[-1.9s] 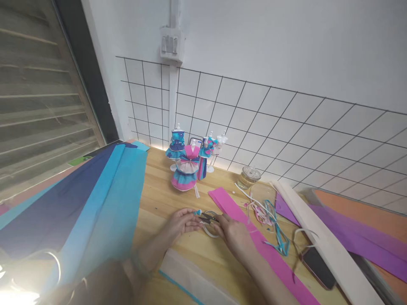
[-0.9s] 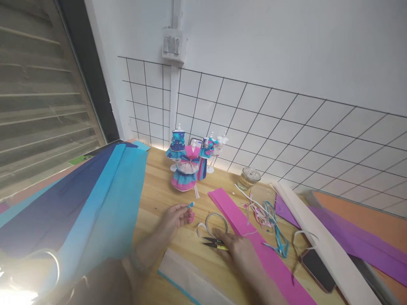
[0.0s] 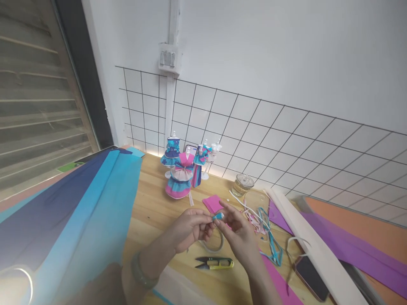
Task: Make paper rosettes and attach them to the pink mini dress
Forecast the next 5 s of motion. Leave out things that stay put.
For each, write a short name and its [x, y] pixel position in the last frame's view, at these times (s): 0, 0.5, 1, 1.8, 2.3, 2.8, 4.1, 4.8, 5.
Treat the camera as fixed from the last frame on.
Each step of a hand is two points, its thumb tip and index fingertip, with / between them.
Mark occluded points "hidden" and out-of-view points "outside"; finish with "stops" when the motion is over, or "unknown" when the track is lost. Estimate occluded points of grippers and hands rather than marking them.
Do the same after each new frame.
small blue pleated paper rosette: [218, 217] [223, 219] [223, 219] [222, 209] [218, 214] [219, 212] [216, 204] stops
left hand: [212, 219]/[217, 223] [217, 219]/[219, 224] [218, 218]/[219, 225] [218, 214]/[226, 214] [215, 221]/[219, 215] [217, 222]/[215, 199] [213, 208]/[212, 200] stops
right hand: [217, 220]/[220, 202] [223, 223]/[221, 201] [222, 224]/[220, 209] [229, 210]/[223, 202] [224, 211]/[220, 209] [227, 211]/[225, 209] [219, 217]/[217, 198] [228, 213]/[228, 195] [229, 212]/[229, 196]

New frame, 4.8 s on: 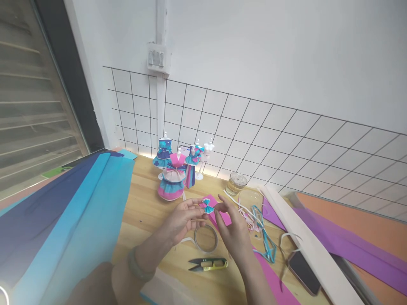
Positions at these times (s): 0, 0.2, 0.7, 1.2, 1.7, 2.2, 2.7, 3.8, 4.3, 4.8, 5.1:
small blue pleated paper rosette: [208, 206] [208, 206] [208, 206] [203, 208] [205, 214] [203, 214] [204, 217] [207, 221] [207, 217] stops
left hand: [205, 210]/[205, 202] [205, 209]/[204, 201] [202, 203]/[203, 198] [205, 208]/[201, 196] [209, 214]/[205, 199] [205, 216]/[206, 199] [205, 219]/[208, 198] [209, 225]/[212, 202] [208, 215]/[209, 213] [207, 214]/[207, 216] [206, 212]/[205, 213]
right hand: [220, 212]/[219, 194] [221, 212]/[220, 196] [221, 213]/[220, 195] [219, 215]/[216, 198] [215, 218]/[210, 200] [215, 221]/[209, 204] [214, 221]/[208, 204] [214, 217]/[211, 201] stops

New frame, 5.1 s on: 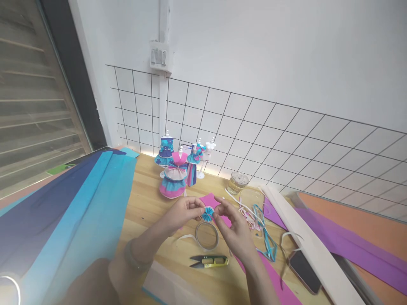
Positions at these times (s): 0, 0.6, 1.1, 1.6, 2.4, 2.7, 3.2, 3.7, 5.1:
small blue pleated paper rosette: [208, 214] [208, 215] [208, 217] [208, 214] [207, 215] [205, 209] [204, 205] stops
left hand: [207, 210]/[207, 211] [208, 212]/[208, 212] [209, 214]/[207, 215] [206, 211]/[204, 211] [209, 214]/[208, 201] [206, 207]/[204, 197] [206, 205]/[201, 195] [204, 202]/[199, 193] [205, 204]/[201, 196]
right hand: [217, 214]/[215, 198] [215, 215]/[213, 199] [214, 215]/[212, 198] [216, 212]/[215, 196] [213, 215]/[213, 197] [217, 211]/[216, 195] [209, 213]/[211, 196] stops

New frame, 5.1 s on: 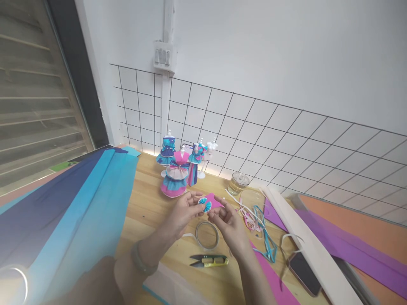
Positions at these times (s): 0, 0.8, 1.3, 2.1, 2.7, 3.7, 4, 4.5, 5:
small blue pleated paper rosette: [205, 205] [206, 205] [205, 204] [205, 205] [205, 204] [213, 207] stops
left hand: [206, 204]/[203, 195] [208, 205]/[204, 196] [207, 204]/[203, 195] [208, 205]/[204, 197] [206, 204]/[202, 195] [214, 215]/[210, 195] [210, 208]/[207, 196] stops

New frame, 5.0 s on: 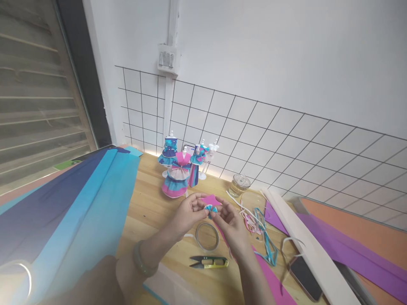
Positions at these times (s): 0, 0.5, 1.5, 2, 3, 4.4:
small blue pleated paper rosette: [211, 210] [212, 209] [211, 210] [210, 209] [210, 208] [192, 157]
left hand: [211, 210]/[208, 196] [213, 213]/[210, 198] [211, 211]/[209, 196] [210, 209]/[207, 196] [181, 179]/[178, 171] [184, 162]/[176, 146]
right hand: [214, 212]/[216, 197] [215, 210]/[217, 196] [214, 211]/[217, 197] [214, 211]/[217, 197] [212, 211]/[217, 195] [194, 158]/[198, 153]

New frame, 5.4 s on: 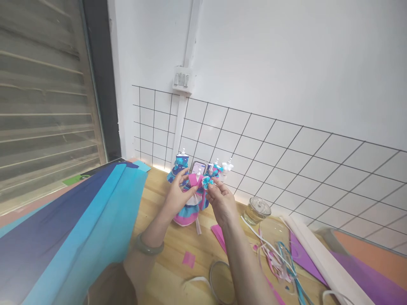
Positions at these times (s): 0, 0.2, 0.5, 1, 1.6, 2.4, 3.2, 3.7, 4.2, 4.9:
small blue pleated paper rosette: [207, 182] [205, 183] [198, 182] [194, 181] [196, 181] [195, 179] [207, 182] [208, 185] [206, 182] [203, 180]
left hand: [198, 186]/[190, 168] [196, 185]/[189, 168] [192, 181]/[186, 166] [185, 176]/[181, 166] [188, 178]/[185, 166] [191, 180]/[188, 167] [191, 180]/[186, 168] [193, 183]/[187, 168] [195, 185]/[189, 169] [196, 186]/[190, 169]
right hand: [211, 185]/[213, 178] [209, 186]/[212, 179] [204, 186]/[207, 178] [199, 183]/[204, 176] [200, 184]/[205, 176] [197, 182]/[203, 173] [210, 186]/[214, 179] [212, 189]/[214, 183] [209, 186]/[212, 179] [206, 184]/[210, 177]

